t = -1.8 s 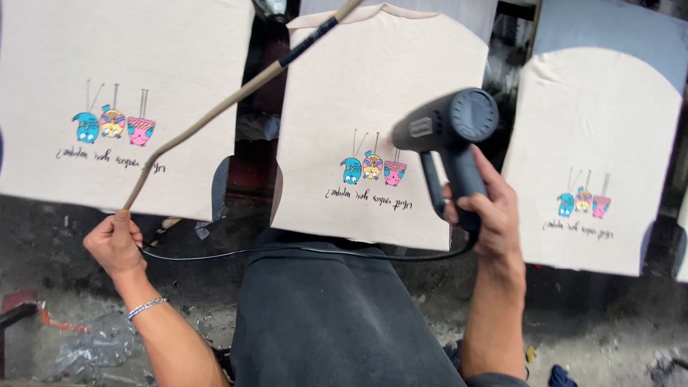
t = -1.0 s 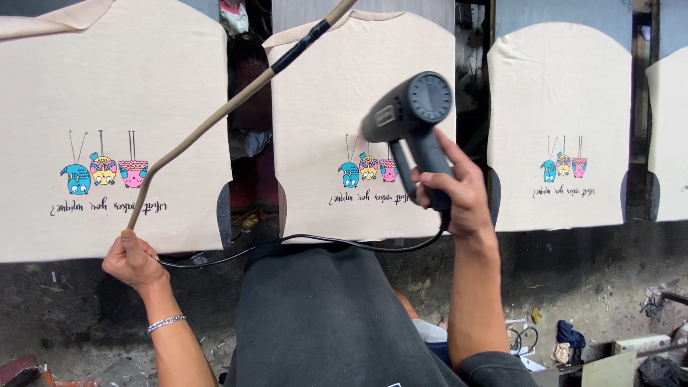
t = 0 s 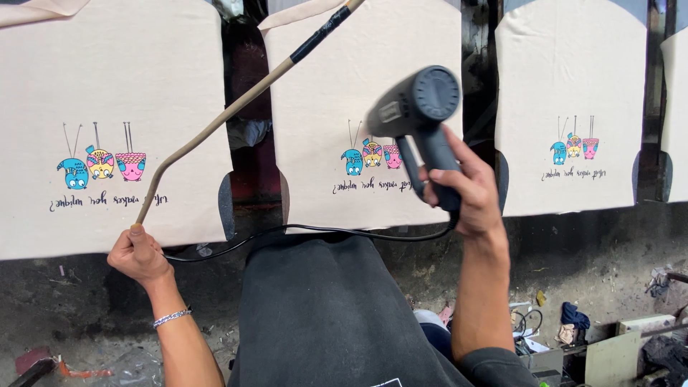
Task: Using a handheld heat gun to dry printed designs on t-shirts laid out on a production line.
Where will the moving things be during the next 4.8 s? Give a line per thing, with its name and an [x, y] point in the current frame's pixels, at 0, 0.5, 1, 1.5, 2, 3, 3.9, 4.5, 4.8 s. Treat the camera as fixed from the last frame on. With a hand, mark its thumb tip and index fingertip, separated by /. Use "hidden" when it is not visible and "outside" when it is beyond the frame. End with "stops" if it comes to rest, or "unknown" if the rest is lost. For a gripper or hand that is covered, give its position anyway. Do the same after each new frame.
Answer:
black heat gun: [417, 110] [405, 122] [474, 133] [397, 145] [445, 146] [405, 139] [414, 185] [406, 207] [425, 203]
beige power cable with black tape: [231, 111] [229, 116] [229, 122] [214, 116] [225, 120] [223, 120] [224, 122] [219, 127] [217, 127]
right hand: [434, 174]/[438, 124] [425, 191]/[428, 135] [481, 194]/[487, 147] [423, 210]/[421, 154] [457, 213]/[465, 160] [424, 204]/[426, 150] [441, 251]/[440, 194] [443, 268]/[430, 214] [455, 268]/[450, 211]

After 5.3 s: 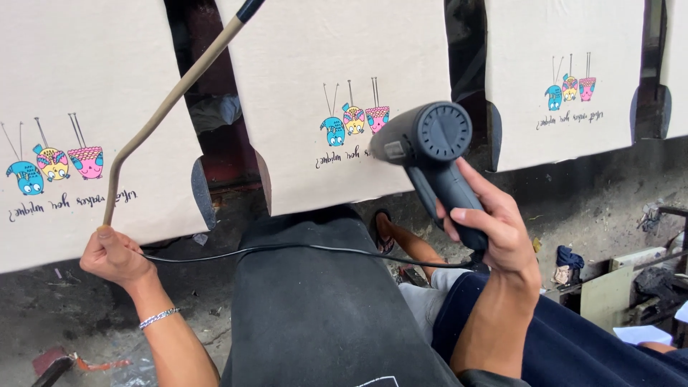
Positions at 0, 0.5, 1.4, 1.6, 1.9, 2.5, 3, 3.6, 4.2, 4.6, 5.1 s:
black heat gun: [428, 144] [457, 166] [445, 100] [412, 58] [347, 84] outside outside outside outside outside outside
beige power cable with black tape: [169, 103] [167, 97] [180, 93] [181, 90] [225, 87] outside outside outside outside outside outside
left hand: [101, 228]/[129, 249] [104, 226]/[131, 246] [103, 224]/[133, 247] [100, 222]/[132, 246] [86, 245]/[116, 263] outside outside outside outside outside outside
right hand: [456, 213]/[453, 153] [492, 233]/[486, 174] [476, 167]/[471, 107] [446, 131]/[439, 65] [412, 151]/[386, 96] [8, 213]/[22, 134] outside outside outside outside outside

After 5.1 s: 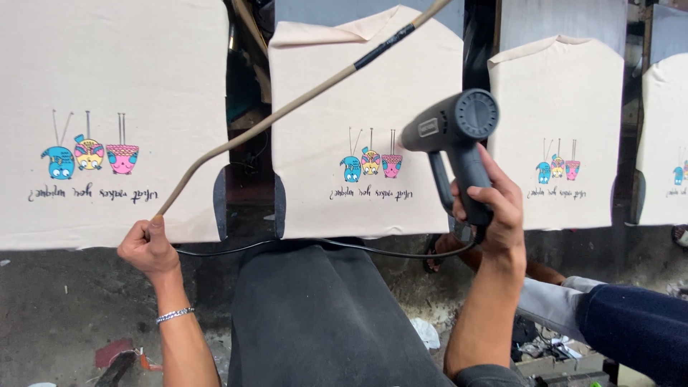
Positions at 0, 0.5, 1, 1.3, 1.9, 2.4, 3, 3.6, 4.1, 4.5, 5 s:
black heat gun: [456, 127] [418, 131] [413, 139] [437, 144] [389, 155] [454, 168] [430, 175] [380, 199] [465, 193] [452, 199] [414, 194]
beige power cable with black tape: [274, 117] [269, 113] [263, 114] [263, 115] [257, 116] [257, 118] [259, 124] [248, 120] [234, 135] [225, 134] [228, 130]
right hand: [473, 190]/[473, 142] [445, 194]/[439, 140] [440, 204]/[438, 150] [462, 209]/[459, 157] [424, 218]/[415, 163] [478, 234]/[478, 181] [457, 242]/[458, 187] [414, 268]/[402, 208] [485, 263]/[490, 208] [472, 272]/[474, 215] [449, 267]/[442, 207]

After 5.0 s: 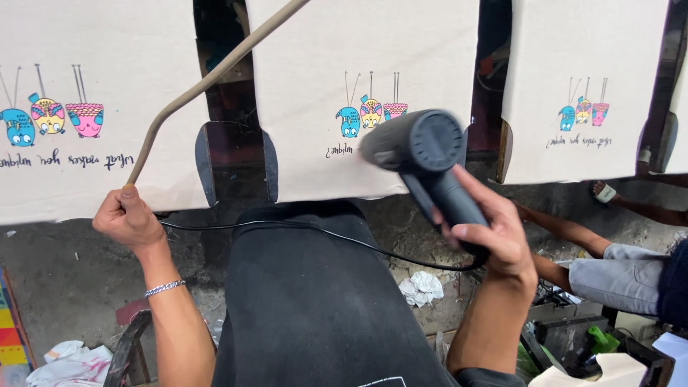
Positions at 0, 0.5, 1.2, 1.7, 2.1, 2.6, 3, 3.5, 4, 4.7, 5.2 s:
black heat gun: [419, 151] [444, 172] [463, 120] [64, 94] outside outside outside outside outside outside outside
beige power cable with black tape: [204, 84] [204, 88] [233, 75] [85, 113] outside outside outside outside outside outside outside
left hand: [125, 187]/[139, 216] [125, 190]/[138, 219] [124, 189]/[128, 224] outside outside outside outside outside outside outside outside
right hand: [458, 232]/[451, 164] [475, 249]/[471, 185] [488, 212]/[485, 138] [132, 192]/[126, 106] outside outside outside outside outside outside outside

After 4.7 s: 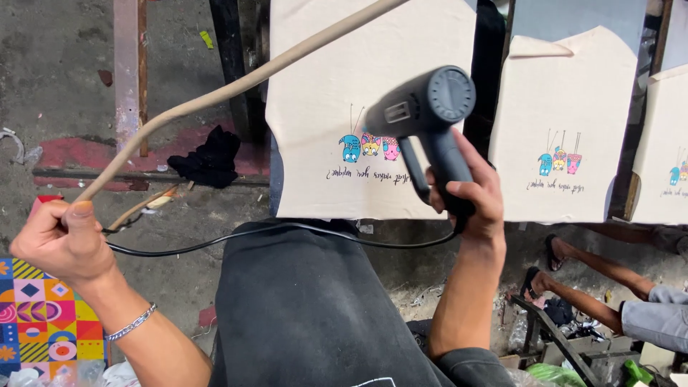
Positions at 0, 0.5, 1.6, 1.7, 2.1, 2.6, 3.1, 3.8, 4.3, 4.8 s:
black heat gun: [428, 112] [465, 127] [411, 158] [389, 152] [396, 168] [389, 178] [405, 166] [455, 173] [471, 188] [502, 174]
beige power cable with black tape: [247, 82] [248, 92] [243, 70] [240, 70] [235, 77] [230, 78] [225, 79] [207, 69] [196, 90] [243, 123]
left hand: [81, 202]/[94, 222] [75, 210]/[87, 229] [81, 184]/[87, 215] [80, 181]/[90, 213] [71, 196]/[91, 225] [87, 190]/[104, 219] [88, 191]/[100, 223] [85, 186]/[101, 214] [77, 217]/[96, 248] [84, 274]/[107, 287]
right hand: [452, 187]/[451, 130] [484, 198]/[485, 142] [450, 229]/[441, 170] [430, 220]/[417, 165] [441, 241]/[426, 179] [437, 251]/[418, 189] [439, 243]/[431, 181] [469, 252]/[475, 193] [492, 261]/[488, 203] [514, 250]/[515, 187]

